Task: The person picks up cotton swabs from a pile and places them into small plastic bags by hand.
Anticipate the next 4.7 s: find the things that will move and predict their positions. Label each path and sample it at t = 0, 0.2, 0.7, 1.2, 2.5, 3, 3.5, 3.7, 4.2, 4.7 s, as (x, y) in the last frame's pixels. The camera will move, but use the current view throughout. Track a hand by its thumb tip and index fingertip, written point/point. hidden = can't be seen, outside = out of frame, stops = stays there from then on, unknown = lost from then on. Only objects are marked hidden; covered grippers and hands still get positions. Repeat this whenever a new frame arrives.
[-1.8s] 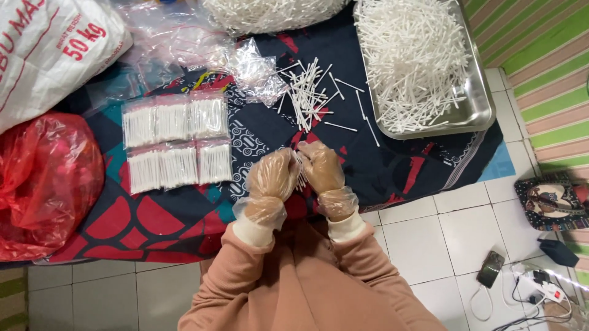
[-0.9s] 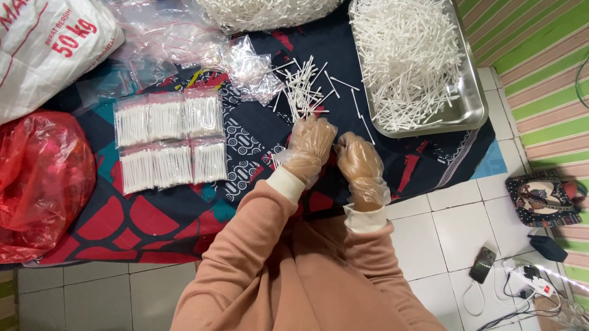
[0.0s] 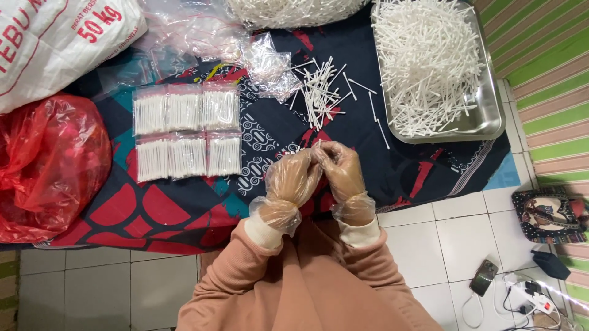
white cotton swab: hidden hidden hidden hidden hidden hidden (313, 127) (315, 125) (308, 155) (305, 161)
left hand: (319, 165)/(316, 163) (312, 160)/(308, 157) (310, 124)/(296, 101) (310, 112)/(301, 111) (306, 152)/(303, 155) (307, 138)/(297, 139) (298, 124)/(296, 128) (292, 132)/(290, 137) (309, 167)/(307, 162) (299, 157)/(294, 151)
right hand: (315, 150)/(315, 149) (310, 158)/(309, 153) (337, 124)/(347, 107) (326, 119)/(325, 115) (311, 162)/(306, 160) (321, 140)/(318, 135) (317, 132)/(315, 124) (318, 130)/(317, 123) (303, 144)/(307, 147) (307, 162)/(309, 161)

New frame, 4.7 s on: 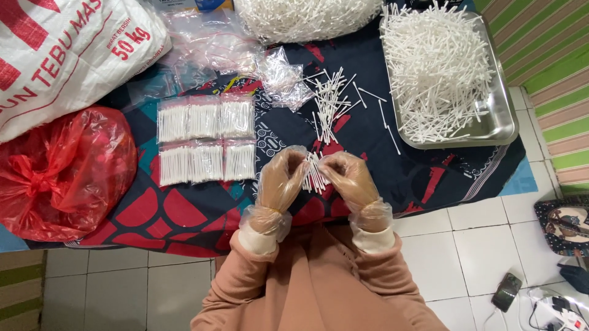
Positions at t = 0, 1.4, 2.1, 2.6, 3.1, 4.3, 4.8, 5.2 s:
white cotton swab: hidden (329, 131) (330, 149) (325, 161) hidden hidden hidden hidden
white cotton swab: hidden hidden hidden hidden (332, 137) (331, 148) (316, 162) hidden
left hand: (309, 162)/(304, 155) (330, 139)/(320, 134) (325, 145)/(323, 144) (323, 175)/(317, 177) (324, 143)/(322, 137) (324, 148)/(323, 149) (311, 165)/(310, 165) (302, 138)/(297, 134)
right hand: (317, 166)/(319, 166) (333, 136)/(335, 137) (337, 149)/(334, 149) (328, 149)/(330, 145) (335, 140)/(338, 134) (342, 142)/(345, 139) (319, 151)/(320, 150) (322, 130)/(317, 129)

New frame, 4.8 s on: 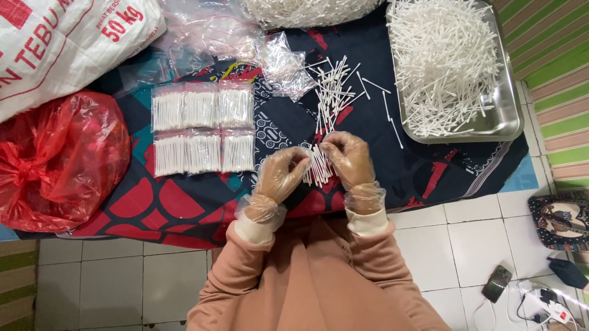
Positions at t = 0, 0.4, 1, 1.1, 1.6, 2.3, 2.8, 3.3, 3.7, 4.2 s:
small clear zip bag: hidden hidden (291, 84) (291, 85) (302, 90) (296, 178) (286, 170) (292, 170) (296, 174) (294, 169)
left hand: (314, 159)/(312, 159) (305, 131)/(300, 126) (303, 113)/(289, 88) (308, 116)/(293, 92) (287, 118)/(289, 110) (286, 160)/(288, 156) (300, 164)/(282, 139) (308, 172)/(303, 157) (313, 175)/(309, 159) (302, 170)/(312, 162)
right hand: (322, 145)/(323, 144) (325, 124)/(320, 122) (296, 87)/(298, 80) (294, 86)/(296, 81) (311, 100)/(311, 91) (315, 175)/(311, 175) (292, 180)/(293, 183) (293, 184)/(289, 177) (291, 189)/(299, 187) (286, 176)/(289, 175)

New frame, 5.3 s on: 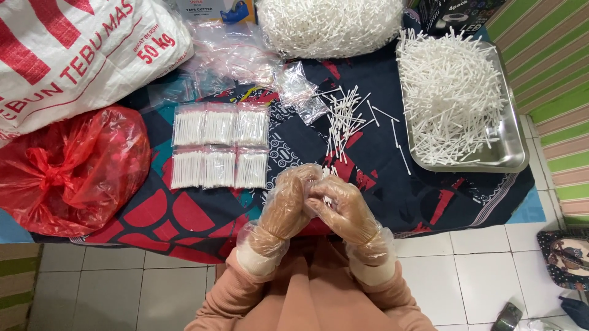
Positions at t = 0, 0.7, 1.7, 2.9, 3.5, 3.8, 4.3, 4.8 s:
small clear zip bag: (311, 188) (304, 186) hidden hidden (303, 192) (303, 193) (300, 194) (309, 196)
left hand: (328, 184)/(323, 166) (309, 181)/(306, 167) (317, 217)/(316, 185) (324, 226)/(322, 190) (327, 202)/(311, 182) (326, 201)/(311, 180) (324, 202)/(308, 180) (335, 205)/(319, 180)
right hand: (306, 199)/(303, 193) (308, 196)/(310, 189) (294, 213)/(303, 212) (298, 220)/(298, 218) (334, 183)/(339, 178) (335, 180)/(338, 180) (351, 170)/(353, 160) (332, 188)/(340, 181)

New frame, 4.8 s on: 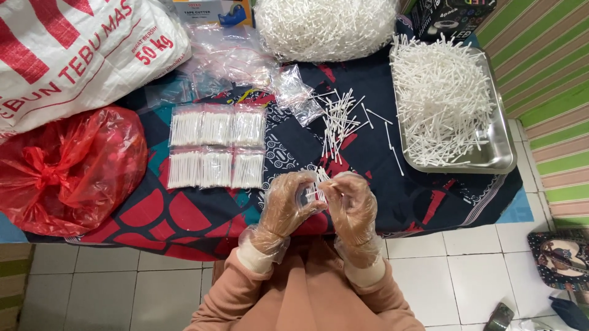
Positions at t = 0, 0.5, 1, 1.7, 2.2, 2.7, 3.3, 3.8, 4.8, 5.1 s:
small clear zip bag: (305, 194) (304, 196) (287, 190) (293, 192) (308, 198) (301, 198) (302, 196) (307, 197) (299, 192) (292, 190)
white cotton swab: hidden hidden hidden (330, 180) (328, 194) hidden hidden hidden hidden hidden
left hand: (330, 203)/(315, 179) (325, 199)/(313, 179) (313, 195)/(295, 177) (318, 196)/(303, 178) (333, 206)/(320, 185) (323, 201)/(311, 183) (325, 199)/(313, 183) (329, 203)/(319, 185) (320, 196)/(310, 182) (313, 191)/(303, 178)
right hand: (327, 187)/(334, 180) (309, 195)/(307, 191) (325, 184)/(331, 179) (336, 174)/(336, 171) (336, 192)/(342, 195) (330, 184)/(337, 172) (334, 179)/(332, 176) (347, 173)/(355, 158) (331, 175)/(328, 170) (332, 181)/(331, 180)

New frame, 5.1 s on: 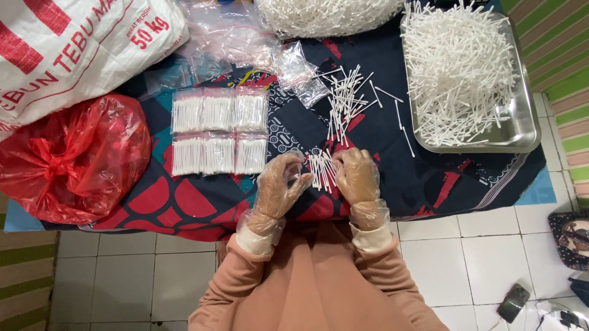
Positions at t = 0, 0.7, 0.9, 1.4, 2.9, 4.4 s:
small clear zip bag: (293, 174) (310, 183) (308, 180) (298, 176) (309, 179) (294, 174)
white cotton swab: (333, 164) (326, 176) (323, 181) hidden hidden hidden
left hand: (315, 174)/(304, 161) (330, 182)/(319, 165) (332, 184)/(320, 167) (319, 177)/(309, 165) (332, 181)/(320, 164) (314, 172)/(303, 162)
right hand: (336, 164)/(336, 162) (320, 176)/(316, 174) (334, 176)/(335, 174) (325, 163)/(327, 157) (317, 173)/(330, 158) (346, 167)/(345, 147)

